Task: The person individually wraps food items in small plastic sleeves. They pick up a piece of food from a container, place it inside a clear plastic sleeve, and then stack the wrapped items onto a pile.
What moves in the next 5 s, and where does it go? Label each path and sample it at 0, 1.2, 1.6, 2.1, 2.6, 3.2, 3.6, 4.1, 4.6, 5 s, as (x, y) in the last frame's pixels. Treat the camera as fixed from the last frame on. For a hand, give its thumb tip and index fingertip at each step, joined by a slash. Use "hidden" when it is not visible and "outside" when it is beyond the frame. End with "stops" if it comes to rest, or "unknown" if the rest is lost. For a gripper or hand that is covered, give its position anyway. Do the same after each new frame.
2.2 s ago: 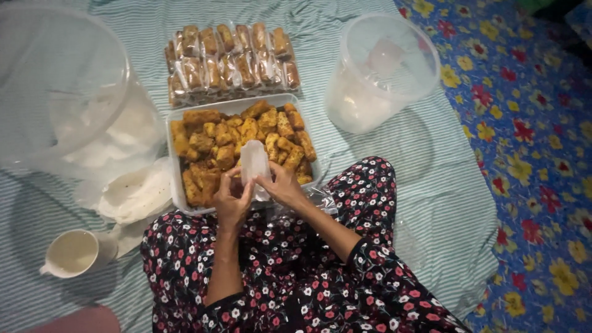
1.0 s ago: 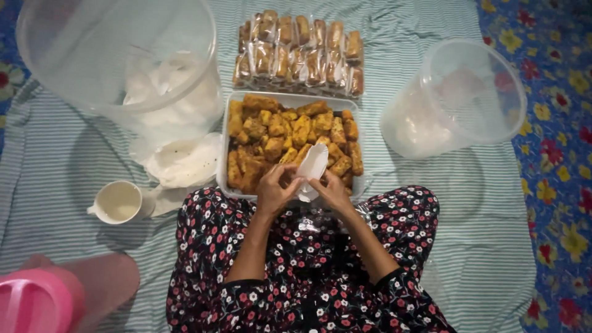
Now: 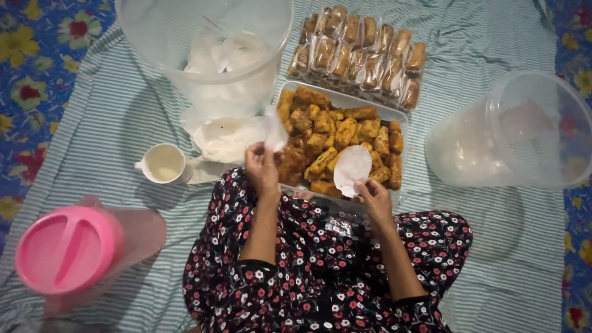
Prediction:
white paper liner: (352, 170) (332, 176) (315, 167) (313, 165) (313, 164) (313, 165) (312, 166) (311, 166) (316, 163) (317, 163)
golden oblong pastry: hidden hidden hidden hidden hidden hidden hidden hidden (343, 162) (319, 165)
left hand: (269, 147)/(262, 143) (333, 173)/(327, 170) (318, 157)/(314, 155) (298, 143)/(316, 144) (294, 143)/(318, 143) (299, 145)/(322, 145) (297, 145)/(320, 144) (295, 145)/(319, 145) (310, 150)/(313, 144) (306, 153)/(308, 150)
right hand: (356, 182)/(355, 182) (343, 195)/(344, 187) (389, 180)/(394, 173) (379, 188)/(374, 181) (375, 186)/(370, 182) (368, 190)/(369, 181) (370, 189)/(368, 181) (367, 184)/(369, 170) (341, 175)/(346, 160) (315, 170)/(325, 163)

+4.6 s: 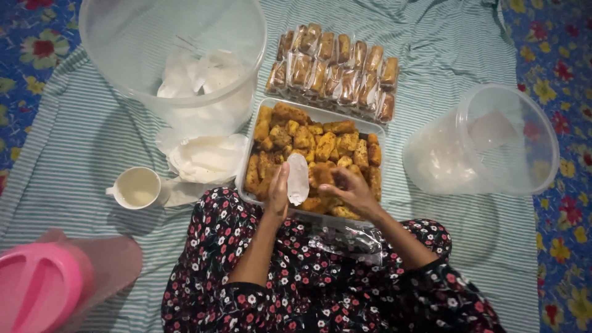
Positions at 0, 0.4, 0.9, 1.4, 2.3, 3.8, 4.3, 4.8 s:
white paper liner: (297, 179) (298, 178) (298, 182) (300, 188) (321, 214) (314, 176) (314, 178) (317, 173)
golden oblong pastry: (323, 178) (300, 181) (299, 184) (300, 189) (320, 215) (313, 177) (313, 179) (315, 174)
clear plastic sleeve: (346, 241) (346, 241) (346, 241) (346, 241) (346, 241) (346, 241) (346, 235) (375, 227)
left hand: (290, 167)/(294, 160) (287, 169)/(289, 165) (286, 171)/(293, 165) (286, 170)/(298, 168) (321, 187)/(331, 186) (311, 188)/(306, 172) (313, 187)/(309, 173) (315, 182)/(309, 171)
right hand: (322, 191)/(326, 175) (296, 187)/(306, 178) (294, 186)/(306, 181) (303, 190)/(309, 181) (326, 225)/(322, 186) (358, 217)/(360, 206) (340, 253)/(341, 242) (383, 240)/(382, 236)

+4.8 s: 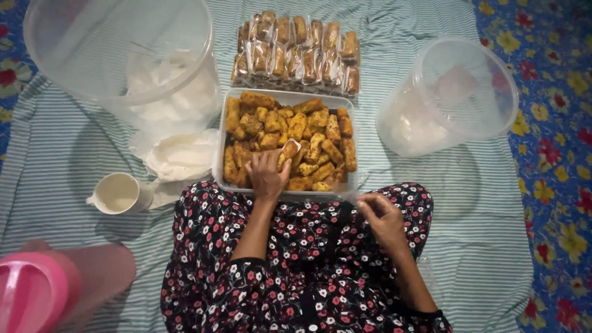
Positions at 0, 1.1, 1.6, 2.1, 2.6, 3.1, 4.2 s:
clear plastic sleeve: (349, 192) (332, 190) (325, 189) (323, 203) (329, 216) (331, 218) (334, 212)
left hand: (289, 162)/(281, 152) (313, 170)/(311, 159) (316, 179)/(311, 173) (314, 176)/(314, 178) (327, 196)/(324, 195) (325, 194)/(326, 197) (314, 174)/(317, 181)
right hand: (357, 203)/(356, 200) (351, 188)/(346, 187) (338, 191)/(335, 188) (339, 194)/(336, 190) (336, 195)/(335, 189) (330, 195)/(331, 195) (332, 174)/(329, 180)

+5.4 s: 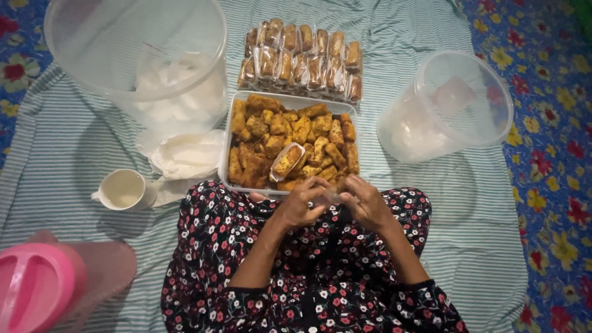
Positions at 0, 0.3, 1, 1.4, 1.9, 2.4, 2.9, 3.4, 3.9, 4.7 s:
clear plastic sleeve: (333, 194) (341, 182) (361, 181) (359, 179) (360, 180) (358, 181) (354, 184) (351, 182) (355, 178) (371, 177)
left hand: (327, 207)/(327, 202) (323, 192)/(324, 189) (335, 203)/(337, 189) (334, 207)/(333, 180) (338, 202)/(338, 179) (326, 195)/(340, 189) (329, 205)/(345, 191) (332, 197)/(338, 187) (301, 176)/(284, 147) (294, 177)/(285, 164)
right hand: (340, 194)/(342, 197) (325, 226)/(329, 229) (372, 172)/(351, 162) (357, 173)/(352, 164) (368, 171)/(352, 163) (360, 171)/(346, 171) (358, 171)/(341, 172) (353, 176)/(338, 174) (359, 168)/(342, 165) (375, 166)/(356, 159)

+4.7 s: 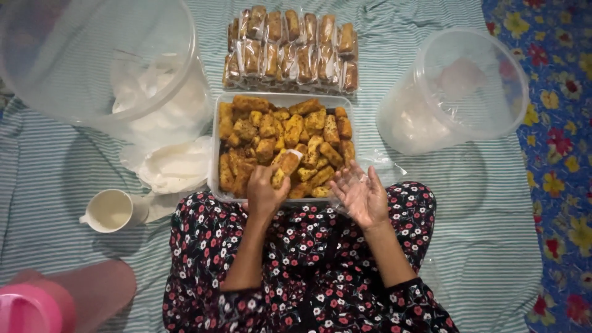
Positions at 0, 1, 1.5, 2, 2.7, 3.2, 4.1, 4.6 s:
white paper liner: (287, 167) (344, 230) (347, 224) (343, 219) (339, 208) (341, 209) (352, 208) (352, 214)
golden oblong pastry: (286, 168) (343, 232) (347, 226) (343, 221) (338, 210) (341, 210) (353, 209) (352, 215)
clear plastic sleeve: (369, 179) (391, 209) (395, 201) (386, 197) (383, 189) (379, 191) (383, 196) (375, 203)
left hand: (288, 181)/(278, 168) (336, 245)/(333, 225) (341, 240)/(338, 221) (335, 236)/(331, 218) (336, 223)/(332, 206) (343, 222)/(337, 207) (345, 237)/(336, 222) (337, 241)/(334, 230)
right hand: (373, 167)/(352, 160) (407, 191)/(377, 181) (402, 199)/(366, 186) (388, 190)/(351, 182) (373, 193)/(353, 172) (354, 193)/(342, 183) (357, 198)/(345, 186) (374, 192)/(366, 172)

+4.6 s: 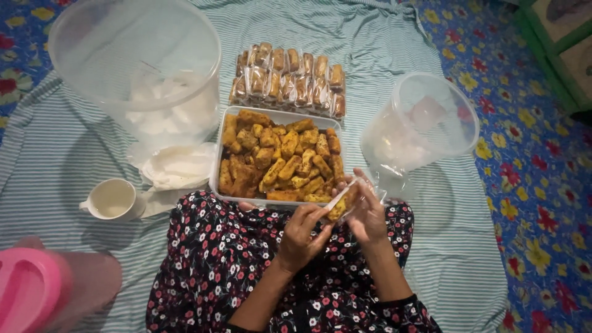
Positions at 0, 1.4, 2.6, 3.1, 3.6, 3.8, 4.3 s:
white paper liner: (343, 202) (336, 188) (331, 192) (343, 189) (332, 209) (321, 199) (309, 186)
golden oblong pastry: (343, 203) (338, 190) (330, 194) (344, 190) (333, 210) (321, 202) (309, 189)
clear plastic sleeve: (364, 191) (341, 187) (332, 192) (344, 193) (332, 208) (321, 200) (310, 186)
left hand: (331, 222)/(330, 209) (327, 213)/(315, 200) (321, 213)/(312, 220) (336, 242)/(332, 211) (320, 193)/(323, 180) (313, 190)/(312, 187) (287, 179)/(286, 183)
right hand: (362, 184)/(355, 170) (322, 205)/(319, 193) (312, 219)/(312, 209) (332, 214)/(332, 203) (340, 236)/(329, 225) (335, 217)/(326, 204) (339, 179)/(338, 181)

